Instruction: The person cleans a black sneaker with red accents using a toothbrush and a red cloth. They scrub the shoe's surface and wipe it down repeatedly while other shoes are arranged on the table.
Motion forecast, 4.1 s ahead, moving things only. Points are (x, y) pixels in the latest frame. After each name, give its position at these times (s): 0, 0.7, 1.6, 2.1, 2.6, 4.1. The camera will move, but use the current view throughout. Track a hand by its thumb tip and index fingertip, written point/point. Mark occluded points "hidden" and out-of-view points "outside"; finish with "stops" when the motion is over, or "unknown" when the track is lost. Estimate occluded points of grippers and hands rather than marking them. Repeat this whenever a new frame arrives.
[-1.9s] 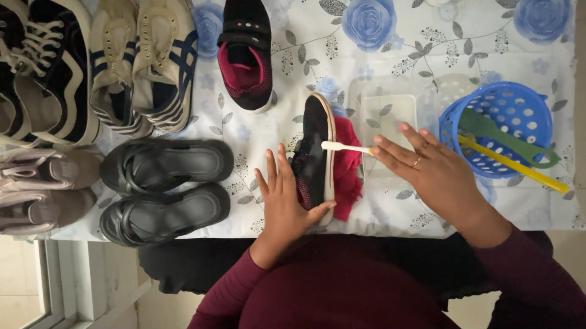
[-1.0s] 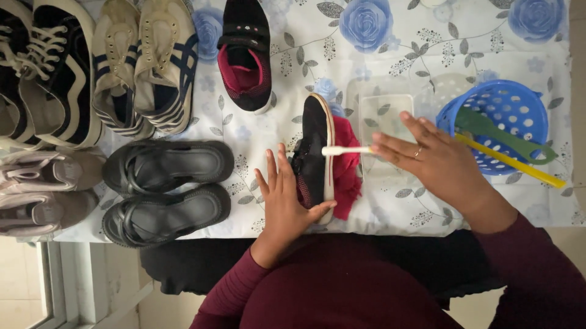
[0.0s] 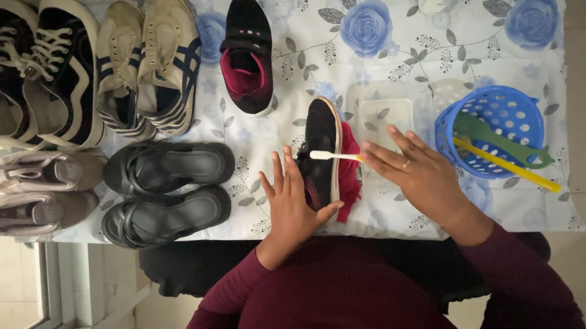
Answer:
white and yellow toothbrush: (357, 158) (375, 135) (395, 157) (395, 150) stops
red cloth: (349, 173) (349, 173) (349, 173) (349, 173) (353, 174) (348, 148)
right hand: (400, 159)/(362, 152) (414, 154)/(383, 131) (418, 186)/(402, 158) (354, 174)/(351, 176) (361, 172)/(361, 168) (309, 172)/(303, 166)

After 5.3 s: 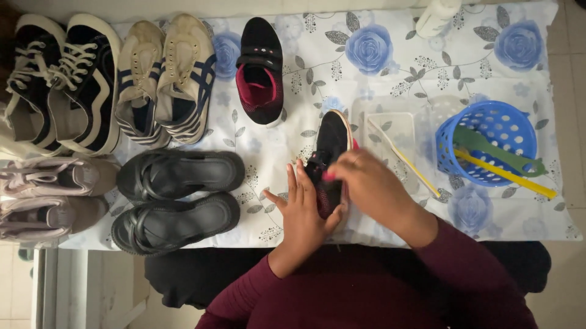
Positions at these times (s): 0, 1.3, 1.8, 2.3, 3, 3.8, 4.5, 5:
white and yellow toothbrush: (404, 157) (404, 157) (404, 157) (404, 157) (404, 157) (395, 146) (406, 159) (417, 146)
red cloth: (330, 175) (340, 163) (337, 161) (354, 153) (349, 159) (363, 187) stops
left hand: (339, 209)/(299, 169) (336, 207)/(296, 168) (337, 206)/(296, 169) (338, 208)/(299, 167) (332, 206)/(290, 171) (338, 199)/(296, 166) (346, 198)/(311, 162) (344, 198)/(309, 162)
right hand: (340, 178)/(331, 175) (337, 169)/(332, 164) (338, 166)/(327, 162) (322, 173)/(316, 169) (342, 178)/(339, 173) (398, 170)/(400, 151) (415, 195)/(401, 163) (421, 190)/(412, 150)

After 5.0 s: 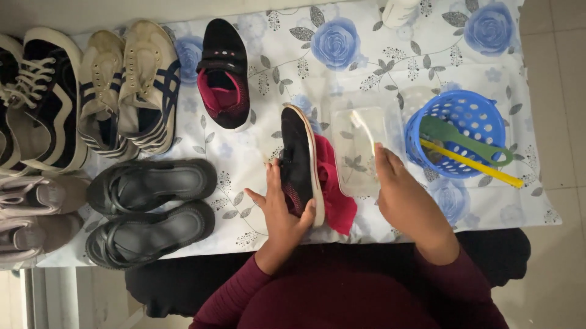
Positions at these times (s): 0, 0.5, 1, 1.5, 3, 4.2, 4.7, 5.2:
white and yellow toothbrush: (373, 146) (363, 156) (371, 160) (339, 195) (336, 191) (335, 193) (341, 198) (351, 197)
left hand: (315, 199)/(276, 166) (316, 200)/(274, 166) (318, 210)/(271, 167) (316, 211)/(272, 166) (318, 214)/(277, 168) (316, 213)/(278, 168) (313, 211)/(277, 168) (312, 210)/(275, 168)
right hand: (389, 187)/(377, 147) (384, 195)/(365, 157) (385, 179)/(373, 152) (368, 189)/(345, 185) (360, 184)/(352, 190) (360, 187)/(346, 190) (364, 199)/(352, 199) (376, 195)/(362, 197)

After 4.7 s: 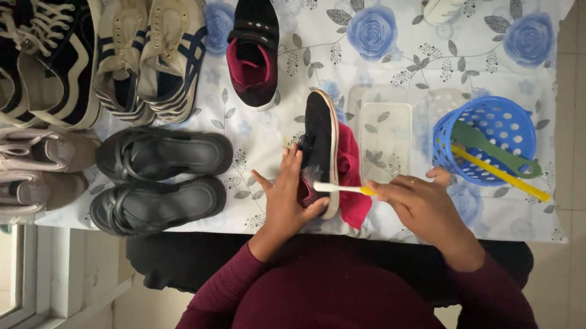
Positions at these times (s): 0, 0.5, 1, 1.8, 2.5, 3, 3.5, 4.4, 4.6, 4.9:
white and yellow toothbrush: (363, 190) (373, 190) (369, 178) (365, 193) (362, 190) (357, 205) (361, 195) (362, 178) (357, 188) (360, 181)
right hand: (385, 193)/(373, 192) (397, 191)/(383, 192) (390, 184)/(374, 181) (380, 204)/(366, 193) (382, 206)/(362, 191) (378, 216)/(359, 208) (387, 203)/(367, 198) (398, 176)/(367, 173) (378, 189)/(364, 188) (384, 183)/(367, 181)

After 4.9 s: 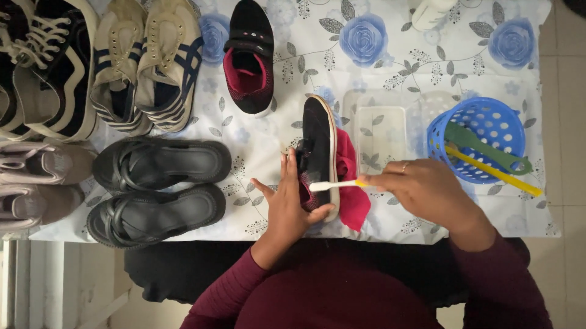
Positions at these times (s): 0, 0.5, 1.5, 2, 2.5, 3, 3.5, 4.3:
white and yellow toothbrush: (359, 183) (357, 194) (359, 176) (351, 179) (356, 177) (355, 169) (358, 187) (361, 176)
right hand: (382, 184)/(365, 183) (378, 193)/(364, 195) (380, 178)/(367, 177) (371, 180)/(358, 181) (378, 176)/(373, 179) (376, 169)/(373, 173) (380, 177)/(374, 187) (379, 163)/(371, 174)

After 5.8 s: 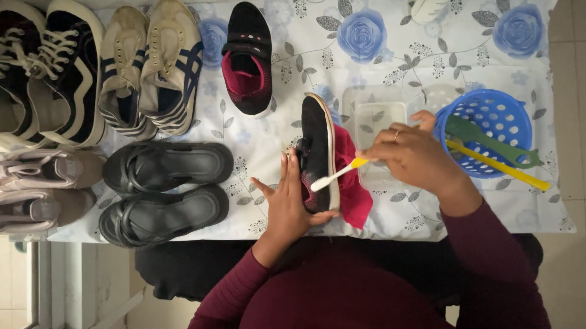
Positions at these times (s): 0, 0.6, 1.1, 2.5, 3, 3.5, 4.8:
white and yellow toothbrush: (357, 164) (404, 159) (392, 160) (402, 163) stops
red cloth: (351, 180) (351, 180) (351, 180) (320, 166) (340, 176) (345, 165) (344, 157)
left hand: (342, 214)/(293, 156) (349, 213)/(298, 157) (344, 213)/(297, 156) (343, 213)/(301, 158) (341, 214)/(306, 158) (338, 211)/(297, 158) (337, 213)/(296, 160)
right hand: (375, 152)/(370, 160) (439, 184)/(417, 155) (398, 178)/(396, 159) (312, 173)/(318, 163) (332, 198)/(329, 192) (325, 199)/(327, 200) (316, 191)/(318, 176)

